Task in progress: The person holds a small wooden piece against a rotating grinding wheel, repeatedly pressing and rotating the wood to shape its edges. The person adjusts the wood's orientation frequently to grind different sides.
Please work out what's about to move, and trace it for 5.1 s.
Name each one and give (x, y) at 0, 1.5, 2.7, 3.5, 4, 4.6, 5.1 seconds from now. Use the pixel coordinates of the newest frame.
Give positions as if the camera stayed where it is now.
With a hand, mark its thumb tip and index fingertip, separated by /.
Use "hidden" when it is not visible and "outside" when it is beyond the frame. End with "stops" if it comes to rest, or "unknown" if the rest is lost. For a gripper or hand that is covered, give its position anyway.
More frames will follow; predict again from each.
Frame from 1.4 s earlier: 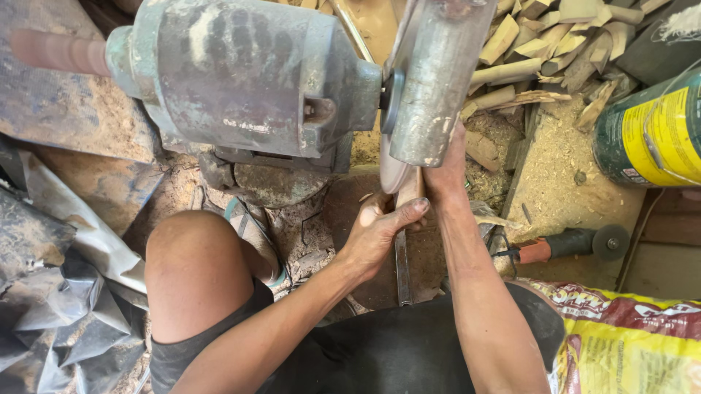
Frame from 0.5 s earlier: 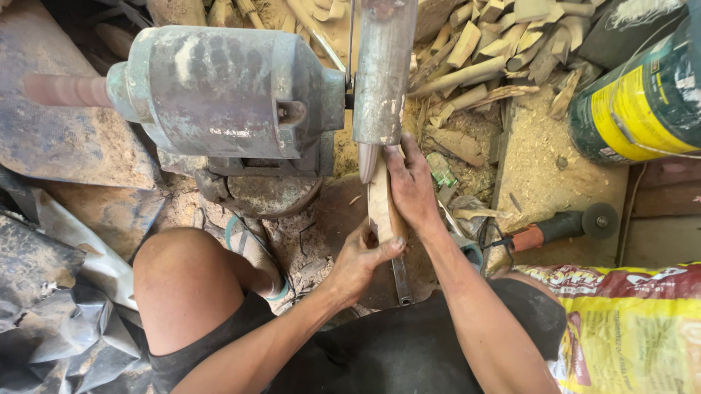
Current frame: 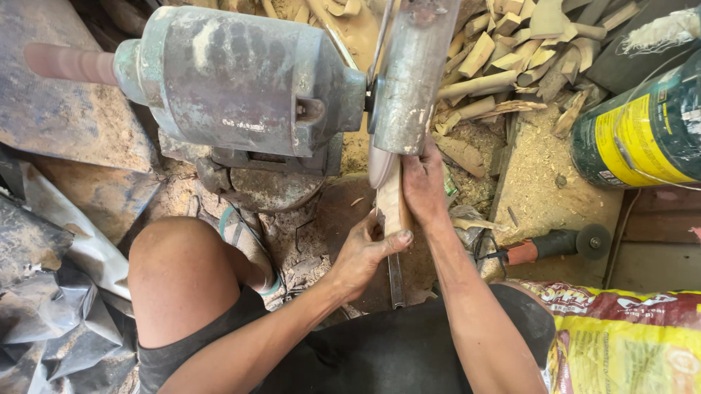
small curved wooden piece: (392, 197) (398, 200) (403, 198) (404, 190) (429, 203) (400, 213) (402, 222)
left hand: (409, 237)/(401, 211) (412, 228)/(406, 211) (416, 226)/(407, 199) (414, 202)/(413, 192) (441, 252)/(420, 207) (412, 252)/(410, 222) (420, 282)/(411, 240)
right hand: (405, 143)/(396, 133) (404, 138)/(397, 122) (415, 137)/(407, 134) (422, 126)/(418, 122) (461, 159)/(430, 150) (421, 167)/(422, 149) (415, 183)/(402, 165)

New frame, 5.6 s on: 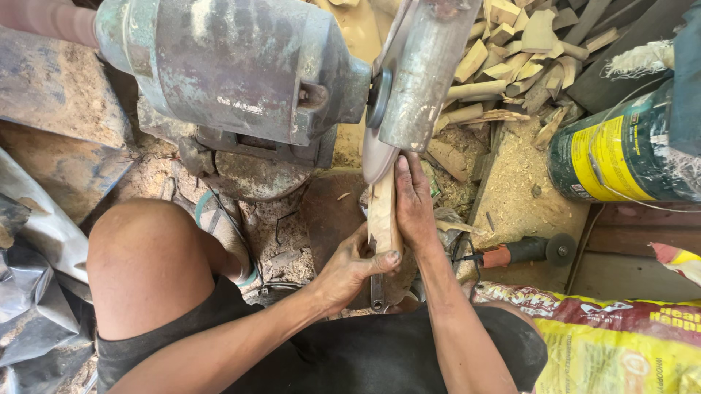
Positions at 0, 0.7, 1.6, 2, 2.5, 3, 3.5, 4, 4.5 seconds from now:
small curved wooden piece: (383, 210) (393, 195) (392, 193) (392, 188) (405, 188) (394, 191) stops
left hand: (397, 258)/(395, 230) (402, 207)/(401, 196) (401, 218)/(397, 196) (399, 203)/(398, 188) (413, 216)/(403, 191) (403, 217)/(400, 192) (401, 203)/(400, 190) stops
right hand: (401, 164)/(388, 149) (404, 150)/(396, 147) (405, 143)/(410, 130) (405, 145)/(401, 140) (426, 150)/(404, 149) (418, 141)/(406, 136) (411, 136)/(405, 136) (413, 129)/(408, 130) (412, 128)/(404, 131)

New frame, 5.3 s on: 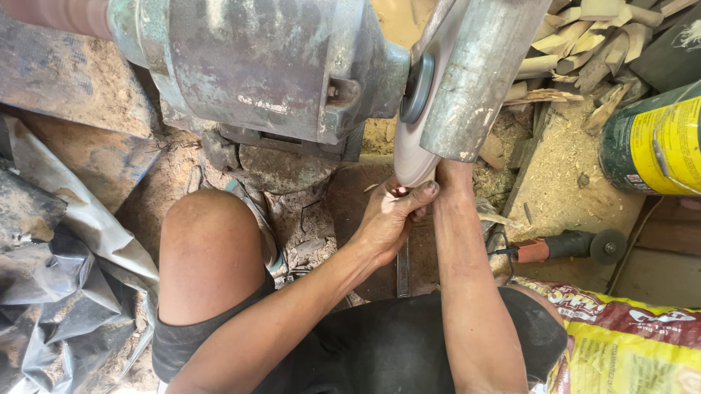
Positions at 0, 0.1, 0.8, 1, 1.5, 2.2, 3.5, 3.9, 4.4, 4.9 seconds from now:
small curved wooden piece: (425, 180) (427, 179) (423, 186) (423, 183) (453, 202) (432, 212) (426, 189) (426, 188) (426, 192) (433, 188)
left hand: (434, 192)/(428, 180) (434, 191)/(428, 180) (438, 212)/(431, 190) (437, 203)/(432, 188) (417, 240)/(406, 218) (418, 229)/(402, 190) (436, 209)/(430, 198) (436, 211)/(433, 196) (437, 216)/(433, 201) (428, 217)/(424, 176)
right hand: (444, 103)/(432, 109) (444, 102)/(432, 108) (438, 127)/(419, 135) (433, 126)/(414, 137) (454, 154)/(425, 165) (482, 193)/(438, 186) (449, 174)/(437, 155) (449, 182)/(438, 156) (448, 174)/(438, 155) (459, 205)/(455, 164)

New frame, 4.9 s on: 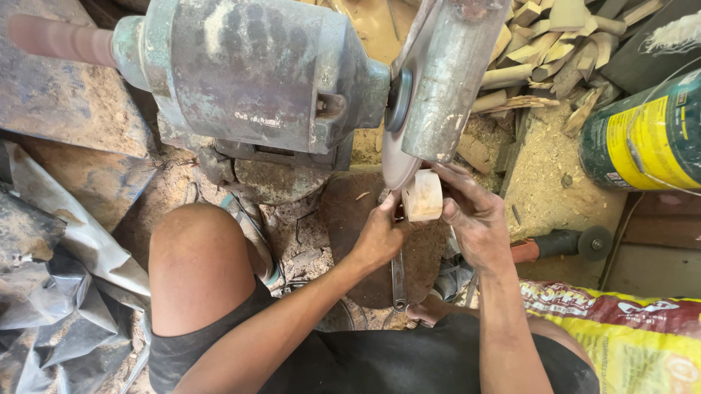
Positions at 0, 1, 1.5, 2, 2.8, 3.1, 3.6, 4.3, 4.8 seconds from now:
small curved wooden piece: (422, 196) (414, 201) (407, 206) (415, 199) (397, 202) (398, 201) (397, 199) (398, 196) (403, 196)
left hand: (419, 224)/(414, 185) (427, 229)/(420, 214) (418, 230)/(408, 223) (414, 234)/(390, 211) (401, 209)/(397, 215) (397, 214)/(395, 209) (395, 211)/(396, 218) (395, 218)/(386, 215) (405, 204)/(399, 222)
right hand: (445, 210)/(439, 172) (435, 189)/(429, 161) (434, 177)/(429, 156) (456, 192)/(441, 163) (424, 189)/(430, 157) (421, 191)/(428, 158) (420, 191)/(427, 157) (421, 194)/(428, 157) (426, 189)/(430, 152)

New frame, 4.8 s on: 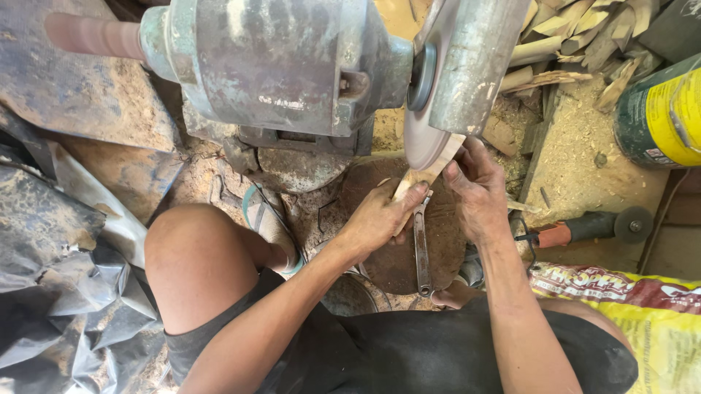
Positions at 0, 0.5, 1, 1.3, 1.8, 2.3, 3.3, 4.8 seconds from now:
small curved wooden piece: (423, 175) (413, 181) (412, 179) (412, 179) (409, 177) (416, 177) (430, 186) (412, 181)
left hand: (425, 183)/(418, 203) (419, 183)/(410, 193) (414, 182)/(407, 203) (412, 185)/(407, 209) (407, 182)/(400, 207) (413, 190)/(414, 197) (444, 208)/(428, 190) (411, 190)/(401, 210)
right hand: (447, 167)/(450, 128) (441, 168)/(447, 132) (437, 168)/(442, 134) (436, 170)/(444, 132) (434, 168)/(443, 136) (435, 169)/(440, 136) (449, 174)/(435, 139) (437, 172)/(445, 154)

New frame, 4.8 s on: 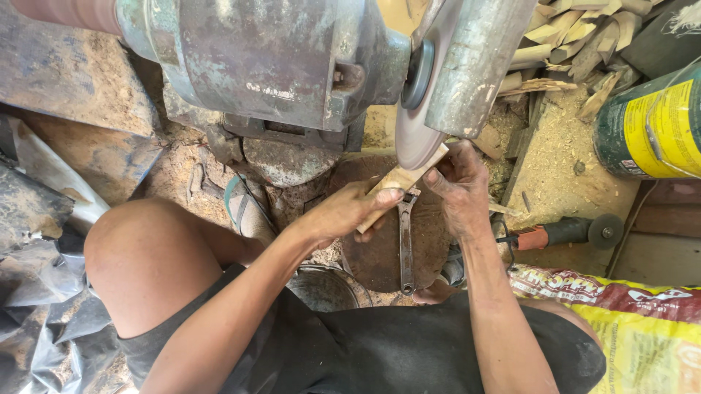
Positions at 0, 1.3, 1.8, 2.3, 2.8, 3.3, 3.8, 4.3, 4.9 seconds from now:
small curved wooden piece: (401, 182) (393, 176) (396, 173) (404, 177) (414, 180) (423, 185) (433, 178) stops
left hand: (400, 190)/(388, 210) (394, 182)/(386, 198) (393, 181)/(380, 200) (401, 187)/(397, 184) (420, 191)/(417, 193) (437, 202)/(405, 188) (458, 199)/(431, 171) (459, 189)/(429, 165) (460, 198)/(431, 170)
right hand: (426, 174)/(434, 156) (424, 173)/(435, 155) (426, 170)/(435, 154) (431, 167)/(432, 142) (437, 166)/(429, 140) (445, 169)/(433, 149) (456, 171)/(435, 154) (455, 163)/(435, 152) (452, 160)/(436, 151)

